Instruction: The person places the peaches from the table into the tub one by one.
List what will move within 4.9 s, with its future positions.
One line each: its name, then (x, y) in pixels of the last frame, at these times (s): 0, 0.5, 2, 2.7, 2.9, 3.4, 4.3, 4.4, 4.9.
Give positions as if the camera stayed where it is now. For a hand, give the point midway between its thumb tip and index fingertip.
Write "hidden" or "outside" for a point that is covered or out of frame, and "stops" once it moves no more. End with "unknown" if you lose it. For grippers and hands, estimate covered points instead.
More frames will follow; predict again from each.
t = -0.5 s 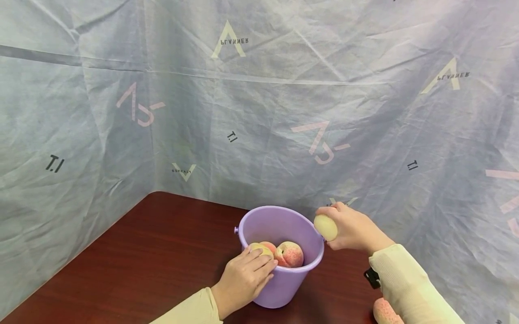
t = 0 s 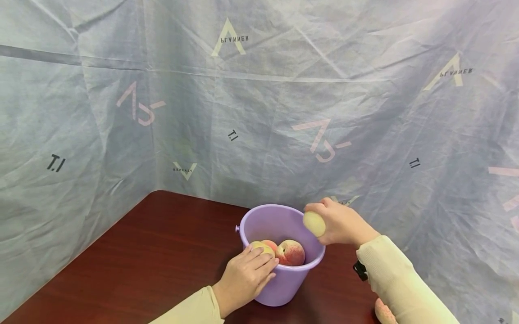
pale yellow peach: (316, 224) (305, 223) (281, 225) (277, 223) (279, 224) (273, 233) stops
right hand: (313, 227) (304, 225) (280, 228) (276, 226) (278, 226) (279, 225) (285, 225) (288, 225) (300, 226)

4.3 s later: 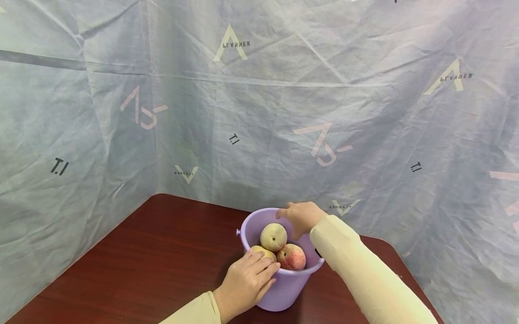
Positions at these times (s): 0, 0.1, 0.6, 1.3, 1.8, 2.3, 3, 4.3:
right hand: (286, 228) (289, 229) (301, 230) (319, 232) (339, 241) (352, 252) (356, 266) (361, 293)

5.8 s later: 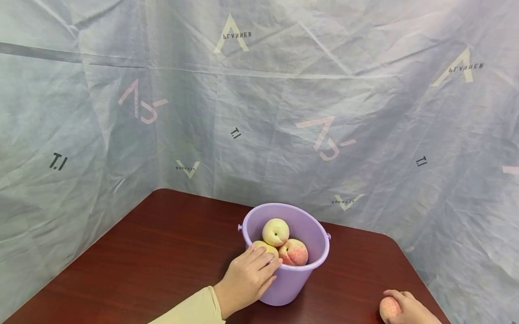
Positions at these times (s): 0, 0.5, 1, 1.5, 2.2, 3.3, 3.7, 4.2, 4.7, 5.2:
pink speckled peach: (393, 310) (392, 310) (389, 310) (391, 304) (395, 299) (402, 295) (402, 290) (399, 280) (394, 265) (385, 258)
right hand: (387, 308) (385, 308) (384, 308) (387, 301) (391, 298) (397, 294) (397, 291) (395, 280) (392, 265) (383, 259)

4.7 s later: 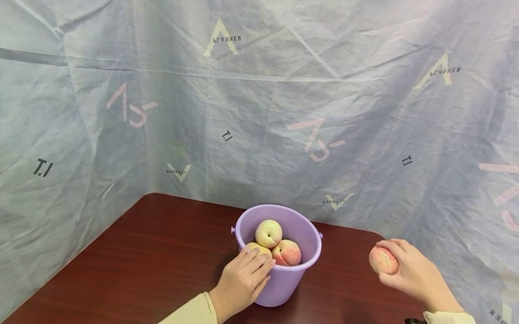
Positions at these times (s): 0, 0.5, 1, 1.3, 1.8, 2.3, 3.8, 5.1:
pink speckled peach: (384, 260) (376, 254) (360, 247) (352, 244) (340, 240) (335, 241) (298, 230) (287, 238)
right hand: (382, 261) (373, 256) (357, 249) (349, 245) (336, 242) (330, 243) (295, 233) (284, 241)

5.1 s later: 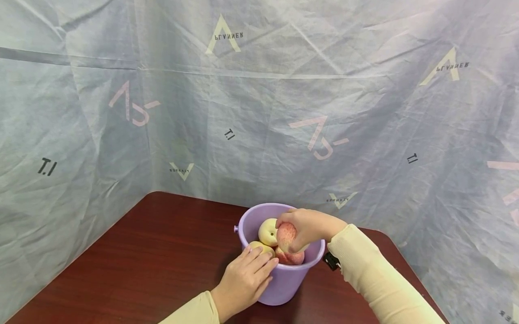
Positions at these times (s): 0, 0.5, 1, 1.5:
pink speckled peach: (289, 238) (290, 239) (292, 253) (292, 253)

